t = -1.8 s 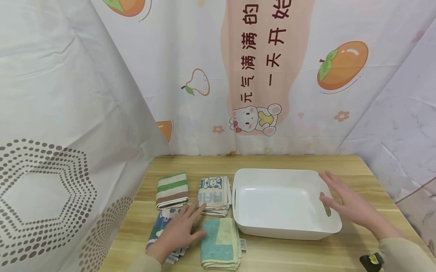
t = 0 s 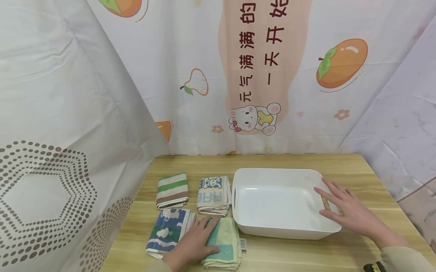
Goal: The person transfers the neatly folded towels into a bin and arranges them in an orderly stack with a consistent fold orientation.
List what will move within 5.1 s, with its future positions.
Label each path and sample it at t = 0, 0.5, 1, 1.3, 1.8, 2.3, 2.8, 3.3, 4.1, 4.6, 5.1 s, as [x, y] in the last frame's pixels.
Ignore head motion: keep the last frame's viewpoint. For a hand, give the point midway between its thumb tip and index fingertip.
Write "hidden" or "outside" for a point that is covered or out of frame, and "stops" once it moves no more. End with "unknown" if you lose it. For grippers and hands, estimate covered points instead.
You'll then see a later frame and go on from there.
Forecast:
teal and pale yellow folded towel: [221, 243] [221, 243] [220, 242] [220, 242] [216, 238] [207, 228] [200, 210] [208, 190] [229, 174] [244, 177] [251, 182]
left hand: [219, 235] [219, 235] [217, 234] [214, 233] [209, 230] [201, 221] [196, 204] [204, 187] [224, 174] [236, 179] [244, 186]

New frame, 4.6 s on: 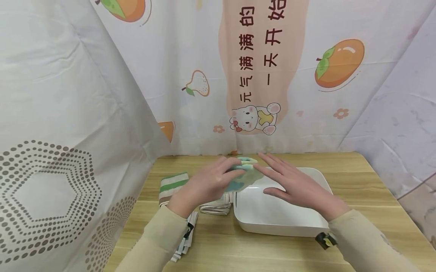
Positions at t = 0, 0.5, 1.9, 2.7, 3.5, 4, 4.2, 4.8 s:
teal and pale yellow folded towel: [244, 175] [251, 179] [250, 180] [248, 182] [248, 176] [252, 177] [255, 177] [263, 174]
left hand: [236, 177] [244, 183] [243, 180] [240, 175] [238, 168] [242, 169] [245, 169] [254, 169]
right hand: [260, 181] [259, 178] [265, 175] [265, 174] [264, 179] [266, 174] [266, 173] [273, 169]

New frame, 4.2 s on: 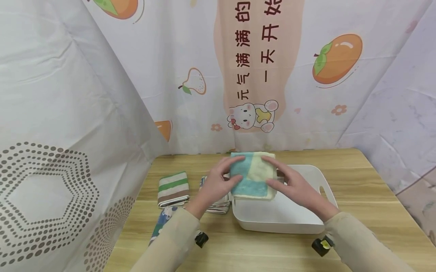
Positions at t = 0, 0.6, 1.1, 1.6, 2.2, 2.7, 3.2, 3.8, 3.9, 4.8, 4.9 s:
teal and pale yellow folded towel: [253, 175] [261, 173] [268, 176] [271, 181] [272, 187] [272, 190] [272, 189] [273, 193] stops
left hand: [243, 168] [251, 167] [259, 171] [263, 176] [264, 182] [263, 183] [264, 181] [265, 183] [265, 184] [262, 186] [262, 186]
right hand: [264, 171] [271, 167] [276, 169] [278, 175] [278, 180] [278, 182] [276, 180] [278, 184] [278, 185] [279, 188] [279, 188]

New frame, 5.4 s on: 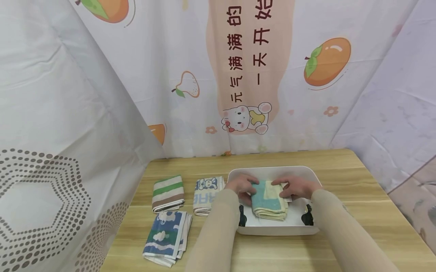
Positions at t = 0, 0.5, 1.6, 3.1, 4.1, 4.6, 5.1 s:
left hand: [256, 190] [256, 189] [256, 188] [235, 172] [207, 175] [198, 180] [192, 183]
right hand: [276, 192] [277, 194] [279, 195] [288, 178] [309, 169] [317, 171] [319, 182]

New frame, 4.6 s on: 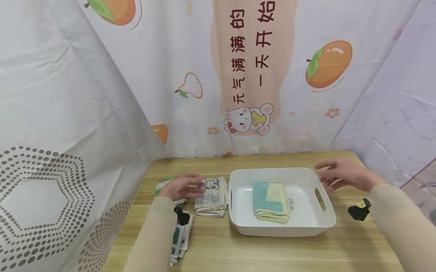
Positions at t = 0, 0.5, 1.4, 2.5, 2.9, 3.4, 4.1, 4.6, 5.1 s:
cream folded towel with blue cartoon print: [211, 196] [211, 196] [211, 196] [214, 196] [216, 194] [217, 194] [215, 188] [215, 177] [214, 168]
left hand: [200, 180] [194, 182] [192, 185] [199, 184] [203, 183] [206, 185] [206, 179] [204, 169] [201, 159]
right hand: [319, 172] [321, 182] [320, 186] stops

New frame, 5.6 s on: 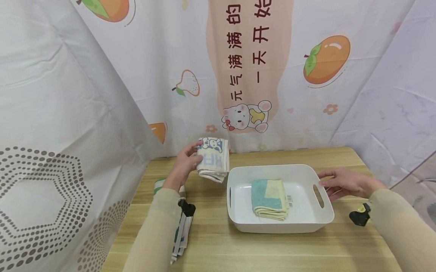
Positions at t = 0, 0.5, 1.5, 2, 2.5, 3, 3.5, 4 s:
cream folded towel with blue cartoon print: [213, 159] [223, 152] [244, 159] [253, 169] [259, 176] [259, 178] [259, 179] [261, 183]
left hand: [200, 150] [209, 144] [236, 150] [247, 162] [251, 169] [252, 170] [253, 172] [259, 180]
right hand: [319, 183] [319, 181] [312, 164] [291, 162] [275, 167] [269, 171] [268, 178] [267, 175]

